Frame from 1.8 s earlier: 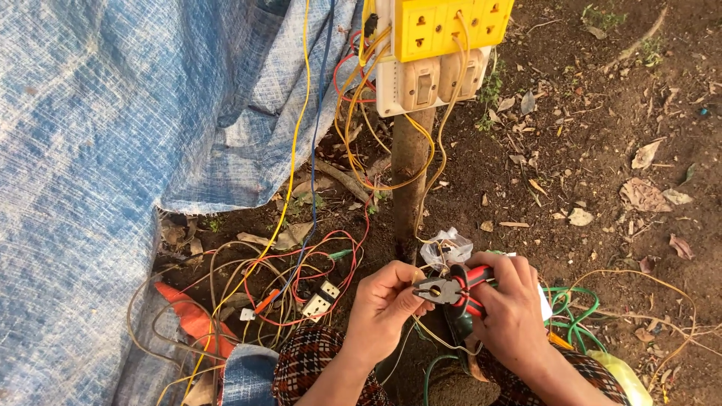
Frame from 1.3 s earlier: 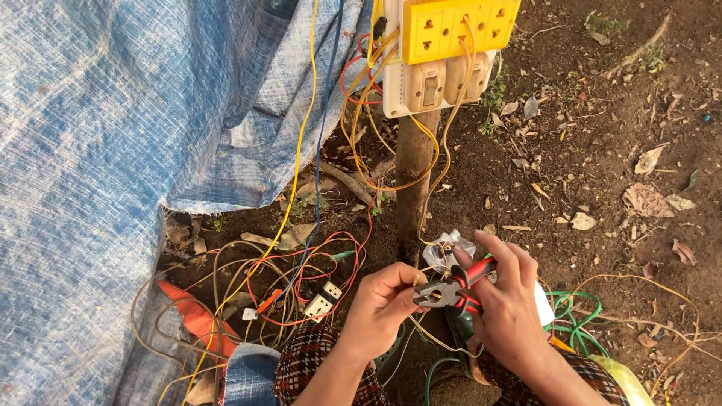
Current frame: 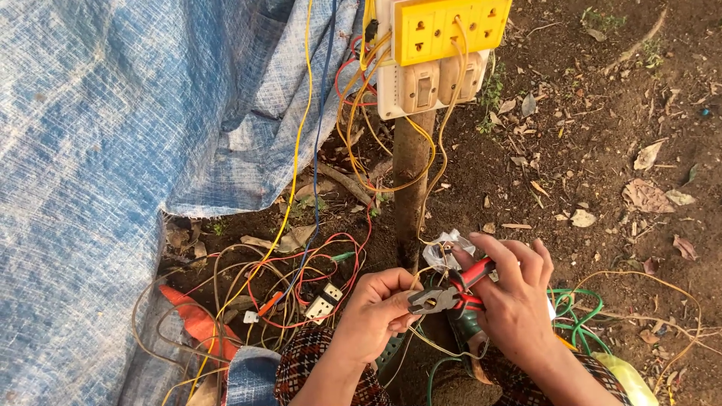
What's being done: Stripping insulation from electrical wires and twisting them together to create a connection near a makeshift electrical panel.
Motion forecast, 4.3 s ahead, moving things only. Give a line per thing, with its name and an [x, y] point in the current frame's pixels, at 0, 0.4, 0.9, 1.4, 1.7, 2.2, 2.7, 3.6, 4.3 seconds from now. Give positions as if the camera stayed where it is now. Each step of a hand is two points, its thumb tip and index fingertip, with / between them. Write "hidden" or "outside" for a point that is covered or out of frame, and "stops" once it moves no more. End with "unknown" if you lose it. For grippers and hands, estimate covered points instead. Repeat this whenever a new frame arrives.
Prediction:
pale yellow twin wire: [415, 328] [414, 329] [414, 330] [415, 334] [416, 333] [430, 336] [425, 319] [431, 322] [424, 319]
left hand: [420, 297]/[420, 298] [419, 298]/[418, 298] [422, 297]/[425, 303] [422, 307]/[425, 309] [427, 305]/[427, 304] [443, 330]/[434, 312] [459, 329]/[419, 335] [433, 314]/[417, 323] [414, 301]/[412, 306]
right hand: [461, 285]/[459, 251] [466, 291]/[461, 285] [460, 287]/[456, 255] [475, 288]/[456, 262] [464, 291]/[457, 274] [461, 311]/[451, 297] [456, 313]/[433, 290] [451, 347]/[421, 326] [466, 310]/[446, 282]

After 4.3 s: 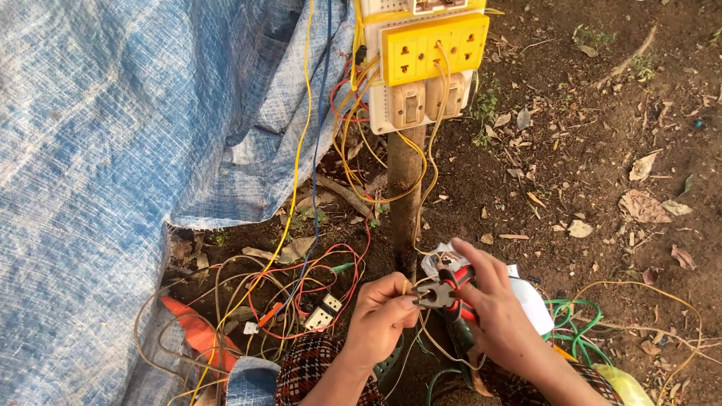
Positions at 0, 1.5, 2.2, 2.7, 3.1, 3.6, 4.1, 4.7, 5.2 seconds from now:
red and black pliers: [448, 294] [452, 308] [452, 322] [450, 322] [449, 324] [447, 305] [447, 317] [448, 299] [448, 310]
pale yellow twin wire: [421, 320] [423, 331] [435, 341] [435, 345] [434, 344] [418, 332] [424, 344] [419, 329] [425, 331]
left hand: [411, 303]/[409, 308] [423, 317]/[426, 319] [429, 327]/[433, 328] [418, 328]/[425, 330] [417, 326]/[419, 331] [415, 306]/[419, 309] [417, 319]/[417, 319] [420, 304]/[419, 302] [421, 313]/[421, 314]
right hand: [464, 313]/[444, 285] [458, 308]/[444, 281] [452, 318]/[463, 318] [451, 315]/[441, 289] [449, 320]/[466, 322] [458, 309]/[457, 297] [456, 310]/[446, 289] [460, 303]/[453, 290] [457, 310]/[446, 284]

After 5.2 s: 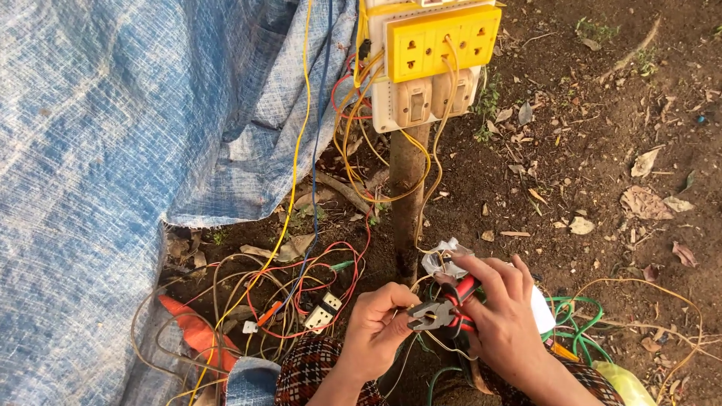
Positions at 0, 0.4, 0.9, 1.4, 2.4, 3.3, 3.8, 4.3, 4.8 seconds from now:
red and black pliers: [449, 311] [449, 322] [448, 323] [449, 319] [429, 328] [483, 276] [478, 281] [464, 280] [457, 281]
pale yellow twin wire: [426, 334] [431, 341] [431, 342] [427, 337] [409, 341] [421, 331] [418, 326] [418, 335] [417, 335]
left hand: [422, 316]/[422, 317] [423, 323]/[424, 325] [420, 322]/[420, 329] [422, 328]/[425, 327] [442, 341]/[419, 354] [429, 298]/[412, 309] [418, 292]/[428, 286] [422, 295]/[437, 294] [423, 298]/[437, 304]
right hand: [458, 311]/[446, 285] [456, 316]/[457, 312] [451, 324]/[452, 312] [450, 325]/[457, 319] [431, 349]/[411, 330] [468, 303]/[446, 266] [466, 299]/[451, 268] [463, 303]/[455, 282] [463, 309]/[454, 298]

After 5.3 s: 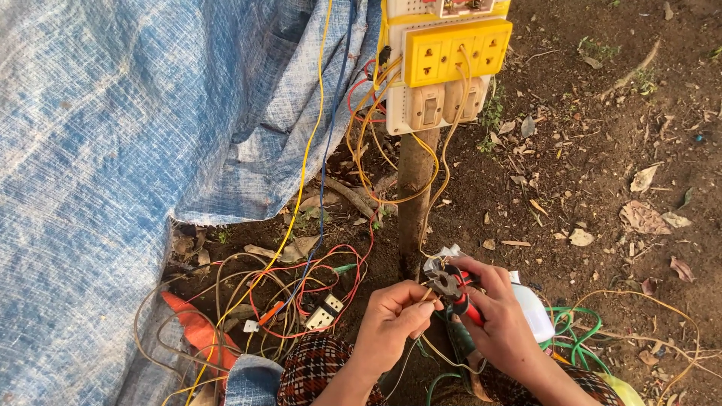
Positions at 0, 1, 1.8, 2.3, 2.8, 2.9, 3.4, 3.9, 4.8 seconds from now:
red and black pliers: [455, 290] [446, 312] [452, 348] [454, 348] [454, 344] [453, 341] [455, 328] [449, 329] [449, 328]
pale yellow twin wire: [423, 335] [422, 338] [408, 314] [409, 315] [411, 314] [410, 310] [430, 345] [432, 350] [427, 347]
left hand: [429, 309]/[438, 308] [418, 327]/[430, 336] [425, 367]/[428, 373] [422, 368]/[425, 374] [429, 363]/[432, 366] [432, 355]/[435, 355] [428, 334]/[435, 330] [418, 341]/[427, 341] [421, 332]/[425, 336]
right hand: [458, 317]/[449, 295] [457, 326]/[444, 304] [449, 332]/[445, 309] [449, 338]/[442, 311] [454, 332]/[454, 312] [456, 331]/[463, 318] [453, 326]/[469, 319] [453, 326]/[443, 296] [447, 334]/[463, 322]

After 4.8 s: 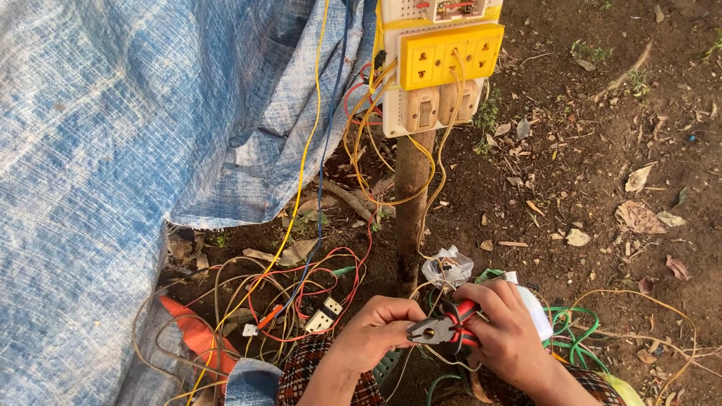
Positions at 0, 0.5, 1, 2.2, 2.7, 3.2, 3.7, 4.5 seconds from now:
red and black pliers: [449, 328] [452, 318] [449, 317] [450, 320] [450, 328] [449, 330] [447, 332] [437, 342]
pale yellow twin wire: [426, 347] [428, 335] [430, 334] [429, 338] [435, 349] [436, 349] [413, 311] [414, 310]
left hand: [421, 333]/[425, 337] [428, 320]/[432, 321] [424, 321]/[428, 321] [427, 327]/[426, 324] [425, 334]/[429, 342] [424, 335]/[427, 344] [417, 350]/[424, 345] [450, 364]/[429, 366]
right hand: [447, 334]/[462, 321] [453, 326]/[452, 308] [450, 326]/[457, 315] [451, 322]/[461, 309] [453, 322]/[446, 291] [450, 334]/[461, 316] [448, 337]/[458, 331] [440, 348]/[434, 331]

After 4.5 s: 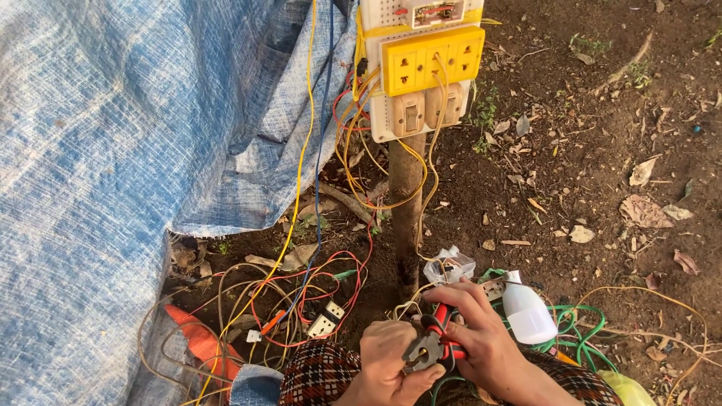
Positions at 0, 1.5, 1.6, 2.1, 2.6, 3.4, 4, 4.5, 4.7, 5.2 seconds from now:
red and black pliers: [433, 342] [451, 283] [467, 282] [469, 287] [607, 248] [570, 313] [555, 359] hidden hidden hidden
pale yellow twin wire: [408, 310] [417, 301] [431, 335] [418, 336] [405, 331] [370, 312] [399, 299] [451, 280] [455, 276] [454, 275]
left hand: [441, 363]/[421, 365] [432, 324]/[400, 352] [428, 317]/[394, 340] [425, 308]/[434, 293] [397, 303]/[403, 288] [337, 312]/[334, 299] [400, 292]/[401, 279] [454, 291]/[448, 282] [456, 288]/[457, 275] [450, 283]/[454, 275]
right hand: [437, 348]/[430, 330] [452, 352]/[446, 354] [458, 337]/[444, 332] [453, 318]/[432, 290] [557, 276]/[551, 262] [553, 315]/[556, 322] [538, 286]/[546, 271] [463, 277]/[457, 266] [465, 274]/[466, 270] [463, 273]/[465, 270]

